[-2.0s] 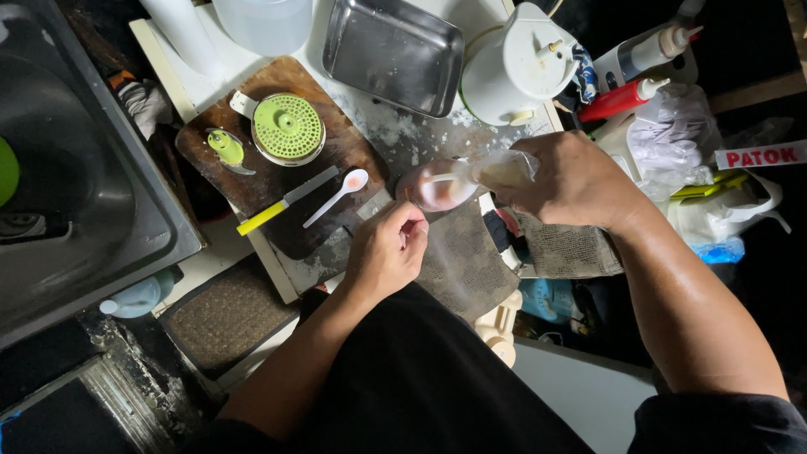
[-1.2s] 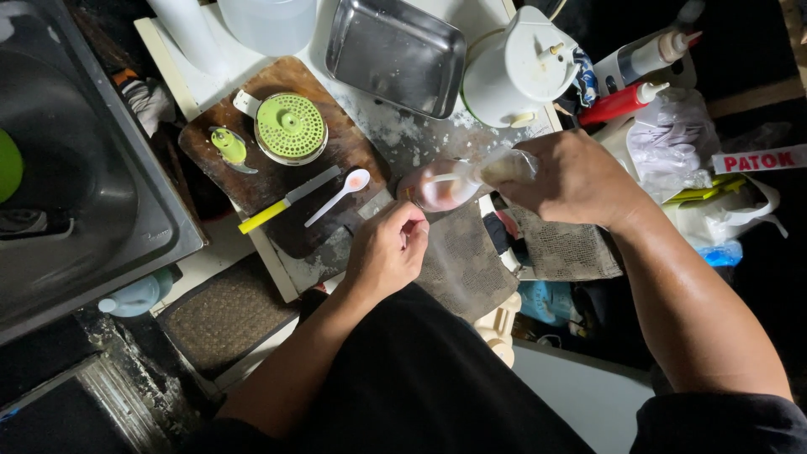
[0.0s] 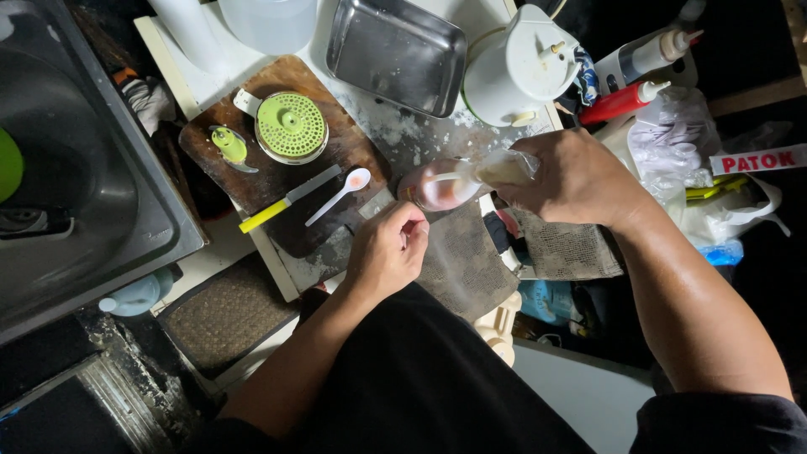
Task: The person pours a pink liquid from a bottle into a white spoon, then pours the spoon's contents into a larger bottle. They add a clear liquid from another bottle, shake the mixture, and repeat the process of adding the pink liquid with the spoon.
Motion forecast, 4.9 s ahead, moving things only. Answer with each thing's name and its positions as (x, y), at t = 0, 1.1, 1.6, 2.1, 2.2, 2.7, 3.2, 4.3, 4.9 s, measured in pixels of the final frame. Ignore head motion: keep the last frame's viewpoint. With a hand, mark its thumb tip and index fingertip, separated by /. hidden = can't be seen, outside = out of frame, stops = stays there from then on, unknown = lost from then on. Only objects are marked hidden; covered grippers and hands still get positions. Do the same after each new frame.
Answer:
clear plastic bag of sugar: (508, 168) (510, 169) (514, 175) (511, 187) (512, 188) (598, 217) (692, 266) (704, 279) (701, 273)
left hand: (421, 223)/(420, 230) (421, 225)/(420, 233) (421, 227)/(420, 234) (423, 230)/(423, 237) (423, 231)/(422, 236) (436, 248)/(433, 248) (500, 256)/(498, 258) (494, 263)/(489, 263) (481, 267)/(479, 266)
right hand: (498, 197)/(496, 172) (505, 196)/(500, 170) (503, 200)/(499, 176) (485, 195)/(490, 172) (488, 197)/(495, 176) (608, 217)/(601, 185) (710, 272)/(679, 251) (715, 289)/(703, 285) (686, 284)/(689, 285)

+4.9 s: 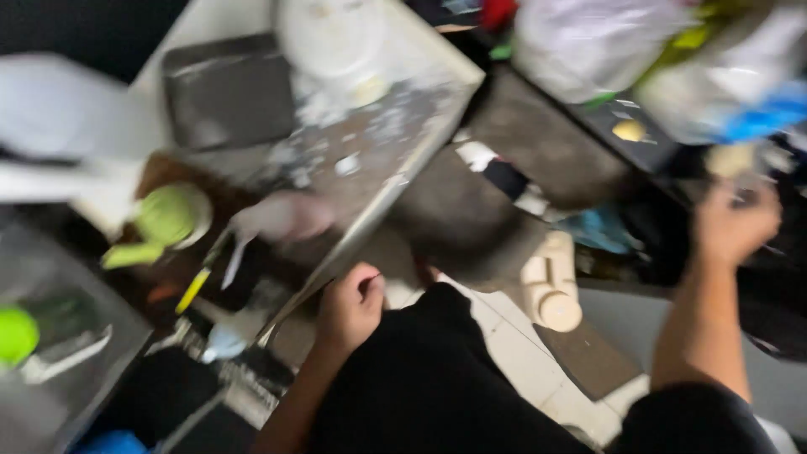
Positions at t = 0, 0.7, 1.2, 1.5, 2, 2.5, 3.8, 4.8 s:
handled plastic bottle of pink liquid: (285, 217) (279, 223) (284, 237) (301, 282) (359, 308) (393, 301) (398, 288) (379, 244)
white plastic spoon: (235, 262) (235, 262) (235, 262) (235, 262) (235, 262) (235, 262) (214, 250) (4, 369)
left hand: (372, 282)/(375, 279) (247, 246)/(244, 227) (262, 257)/(265, 259) (269, 290)/(270, 303) (329, 309)/(331, 335) (383, 328)/(383, 329) (246, 262)/(234, 257) (84, 364)/(89, 364)
right hand: (729, 181)/(735, 180) (528, 362)/(532, 360) (488, 433)/(491, 431) (498, 401)/(500, 400) (531, 379)/(522, 388) (507, 374)/(513, 367) (339, 313)/(379, 282) (333, 282)/(357, 239)

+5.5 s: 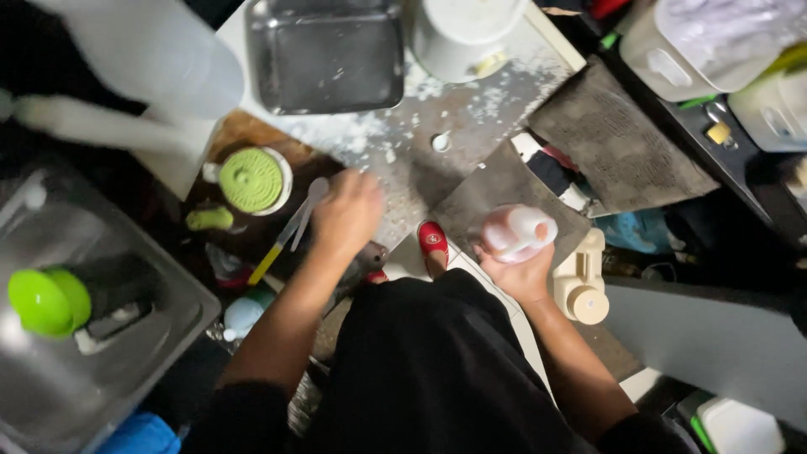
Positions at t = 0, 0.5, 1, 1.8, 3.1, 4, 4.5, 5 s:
handled plastic bottle of pink liquid: (516, 235) (518, 228) (453, 202) (444, 211) (488, 220) (539, 209) (541, 209) (422, 222)
small white bottle cap: (440, 143) (449, 130) (433, 186) (414, 194) (520, 112) (608, 163) (631, 133) (392, 104)
left hand: (374, 192)/(370, 176) (448, 144)/(447, 133) (430, 202)/(447, 172) (403, 224)/(421, 174) (338, 171)/(358, 201) (322, 212)/(339, 232) (381, 230)/(380, 226) (438, 224)/(427, 194)
right hand: (462, 250)/(514, 212) (484, 245)/(535, 197) (439, 226)/(465, 183) (432, 243)/(460, 195) (508, 207)/(461, 198) (587, 184)/(538, 171) (531, 210)/(544, 190) (462, 268)/(491, 187)

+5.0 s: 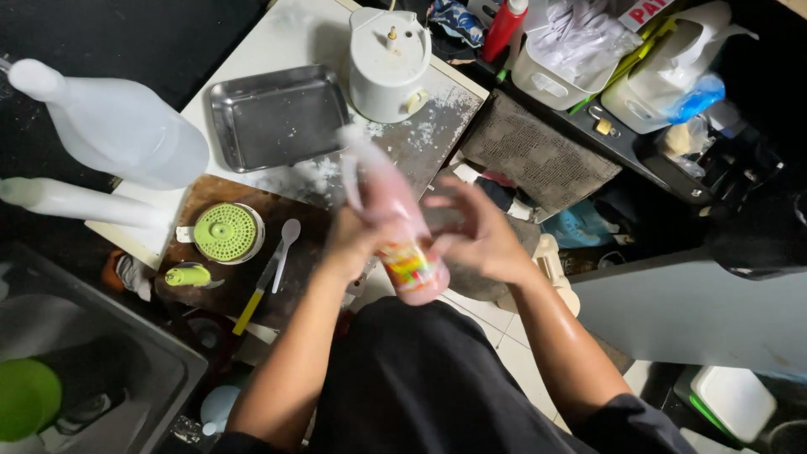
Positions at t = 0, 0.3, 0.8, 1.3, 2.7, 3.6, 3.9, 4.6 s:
handled plastic bottle of pink liquid: (393, 227) (334, 194) (313, 188) (319, 187) (343, 210) (341, 203) (305, 181) (350, 224)
small white bottle cap: (349, 134) (254, 129) (216, 142) (242, 138) (284, 157) (299, 141) (225, 139) (256, 153)
left hand: (407, 223)/(393, 204) (326, 173)/(314, 170) (308, 178)/(281, 164) (322, 180)/(278, 164) (290, 184)/(334, 177) (365, 225)/(326, 179) (332, 203)/(280, 151) (348, 223)/(325, 188)
right hand: (435, 248)/(443, 182) (490, 246)/(499, 235) (511, 348)/(512, 358) (512, 337)/(507, 346) (503, 338)/(499, 346) (498, 338)/(495, 346) (500, 332)/(497, 340) (497, 330)/(494, 339)

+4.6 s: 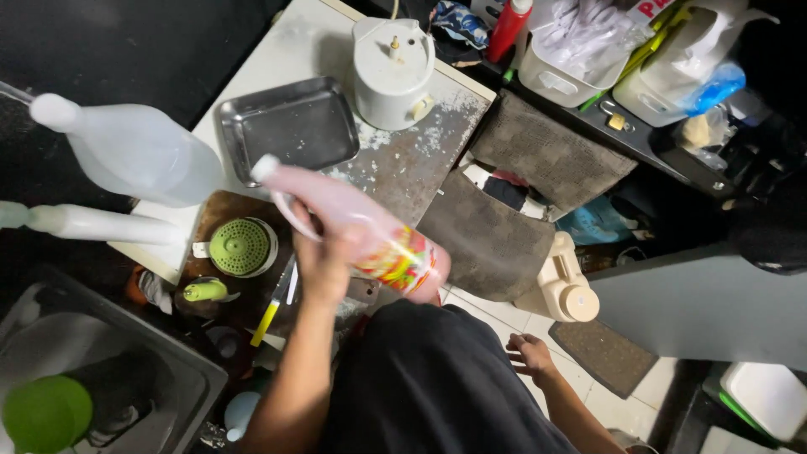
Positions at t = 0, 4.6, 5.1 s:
handled plastic bottle of pink liquid: (359, 233) (535, 196) (563, 222)
small white bottle cap: (265, 168) (651, 159) (620, 193)
right hand: (513, 333)/(510, 341) (543, 205)/(554, 172) (536, 236)/(582, 208)

